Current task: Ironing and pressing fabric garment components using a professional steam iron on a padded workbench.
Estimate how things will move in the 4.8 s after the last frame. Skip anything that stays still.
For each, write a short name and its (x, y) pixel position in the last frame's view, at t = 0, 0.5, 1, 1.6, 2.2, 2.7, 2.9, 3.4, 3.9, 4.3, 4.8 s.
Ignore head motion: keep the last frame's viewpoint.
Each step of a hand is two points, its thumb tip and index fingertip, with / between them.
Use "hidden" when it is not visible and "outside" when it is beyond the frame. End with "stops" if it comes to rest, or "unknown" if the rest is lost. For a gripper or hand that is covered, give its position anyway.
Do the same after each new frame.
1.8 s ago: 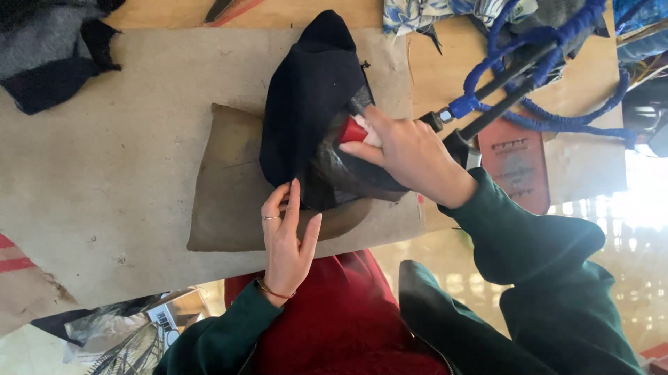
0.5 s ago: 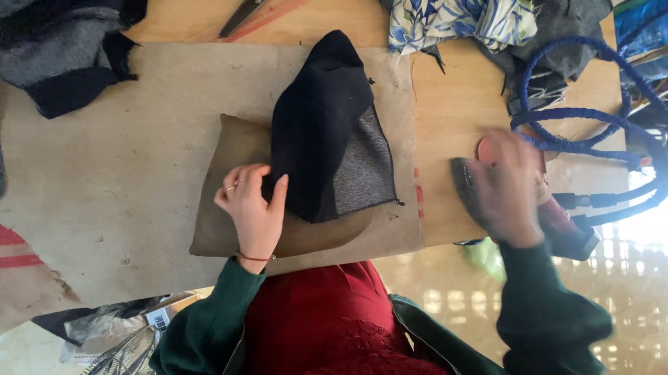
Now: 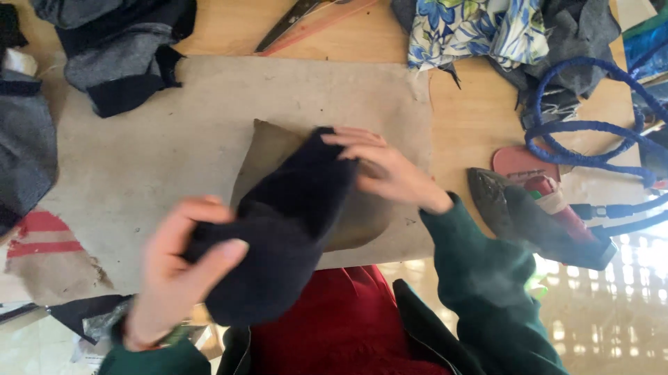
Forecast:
navy and grey fabric piece: (277, 229) (336, 207) (322, 205) (336, 216) (356, 240) (358, 205) (366, 208) (343, 191) (344, 192) (351, 194) (345, 194)
left hand: (238, 244)/(224, 226) (274, 182)/(275, 166) (362, 256)/(357, 221) (402, 221)/(425, 186) (388, 243)/(391, 230) (388, 194)/(394, 190) (419, 199)/(418, 200) (406, 199)/(392, 190) (401, 198)/(389, 186) (408, 191)/(392, 179) (392, 198)/(383, 188)
right hand: (355, 179)/(346, 164) (410, 205)/(420, 190) (399, 214)/(409, 190) (421, 212)/(413, 199) (406, 137)/(392, 133) (400, 214)/(400, 206) (393, 232)/(391, 227) (397, 210)/(404, 207) (408, 198)/(404, 194) (399, 205)/(403, 201) (387, 203)/(392, 198)

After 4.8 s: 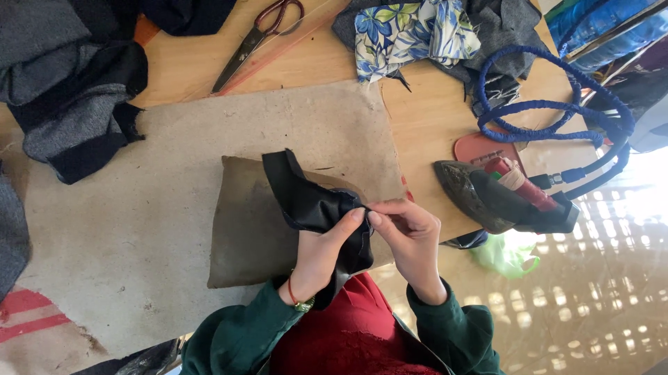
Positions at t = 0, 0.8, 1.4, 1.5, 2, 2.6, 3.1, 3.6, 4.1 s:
navy and grey fabric piece: (324, 214) (346, 251) (333, 281) (337, 282) (324, 270) (321, 272) (354, 258) (319, 271) (320, 226)
left hand: (368, 208)/(358, 200) (380, 279)/(374, 251) (315, 255)/(330, 251) (304, 248)/(323, 245) (330, 240)/(330, 249) (316, 252)/(337, 247) (340, 272)/(327, 238) (196, 337)/(193, 315) (273, 248)/(257, 226)
right hand: (364, 213)/(368, 208) (374, 211)/(311, 224) (350, 260)/(337, 246) (348, 262)/(348, 260) (348, 246)/(341, 245) (354, 262)/(353, 263) (389, 232)/(389, 234) (471, 230)/(461, 226) (427, 218)/(425, 212)

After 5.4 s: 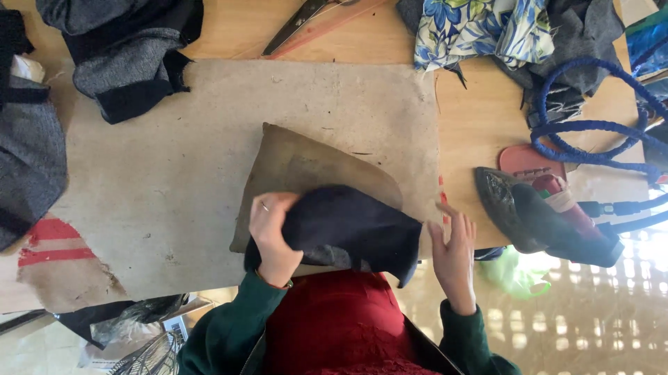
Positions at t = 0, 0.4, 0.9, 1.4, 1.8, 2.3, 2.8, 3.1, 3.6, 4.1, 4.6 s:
navy and grey fabric piece: (339, 231) (343, 245) (340, 265) (332, 259) (334, 257) (331, 252) (332, 255) (334, 255) (334, 253) (335, 253) (341, 252)
left hand: (308, 211)/(297, 196) (321, 247)/(316, 210) (335, 242)/(319, 252) (348, 249)/(336, 247) (340, 248)/(340, 242) (320, 234)/(322, 230) (341, 239)/(327, 240) (339, 241)/(340, 240) (344, 243)/(342, 237) (343, 236)/(343, 233) (350, 240)/(341, 236)
right hand: (431, 224)/(435, 209) (347, 225)/(353, 217) (352, 244)/(358, 248) (340, 247)/(351, 251) (346, 246)/(350, 245) (345, 245)/(345, 227) (346, 244)/(350, 246) (350, 244)/(349, 243) (349, 243)/(352, 237) (364, 240)/(359, 235) (377, 236)/(370, 226)

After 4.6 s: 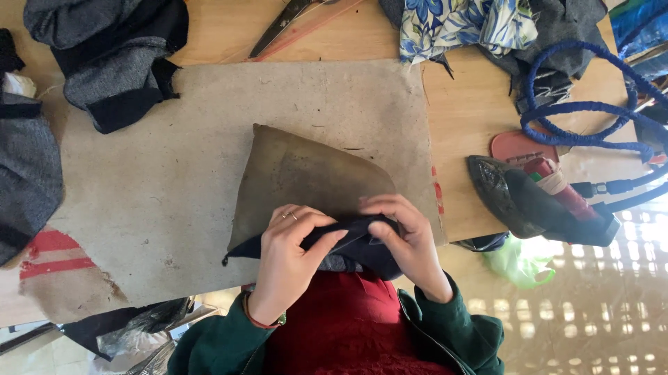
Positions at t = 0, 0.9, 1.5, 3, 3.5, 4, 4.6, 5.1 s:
navy and grey fabric piece: (334, 244) (333, 252) (334, 248) (325, 242) (326, 245) (329, 238) (326, 293) (320, 234)
left hand: (343, 231)/(334, 228) (353, 237)/(347, 234) (350, 233)/(345, 230) (347, 228)/(350, 220) (345, 228)/(348, 229) (314, 218)/(321, 216) (295, 314)/(304, 297) (347, 206)/(355, 188)
right hand: (369, 226)/(362, 216) (358, 236)/(355, 225) (365, 229)/(362, 230) (353, 230)/(356, 223) (356, 229)/(358, 223) (347, 229)/(354, 216) (385, 286)/(382, 283) (382, 215)/(388, 215)

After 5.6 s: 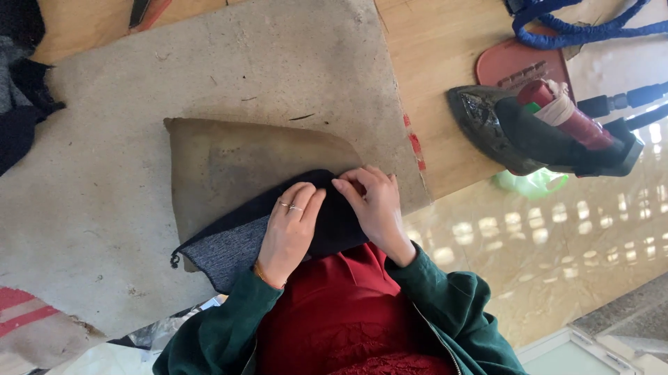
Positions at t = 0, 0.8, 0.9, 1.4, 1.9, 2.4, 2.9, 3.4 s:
steam iron with red handle: (541, 132) (541, 132) (541, 132) (541, 132) (541, 132) (538, 126) (477, 176) (408, 180)
navy and grey fabric piece: (280, 227) (278, 226) (278, 227) (276, 228) (277, 227) (276, 228) (272, 232) (265, 237)
left hand: (314, 203)/(324, 184) (311, 207)/(325, 176) (313, 209)/(326, 180) (320, 213)/(329, 181) (322, 215)/(337, 183) (321, 216)/(334, 185) (318, 213)/(330, 190) (315, 214)/(296, 189)
right hand: (334, 180)/(341, 184) (342, 179)/(343, 172) (347, 185)/(335, 174) (353, 187)/(337, 176) (364, 212)/(350, 197) (536, 121)/(571, 96) (482, 171)/(502, 157) (408, 192)/(435, 173)

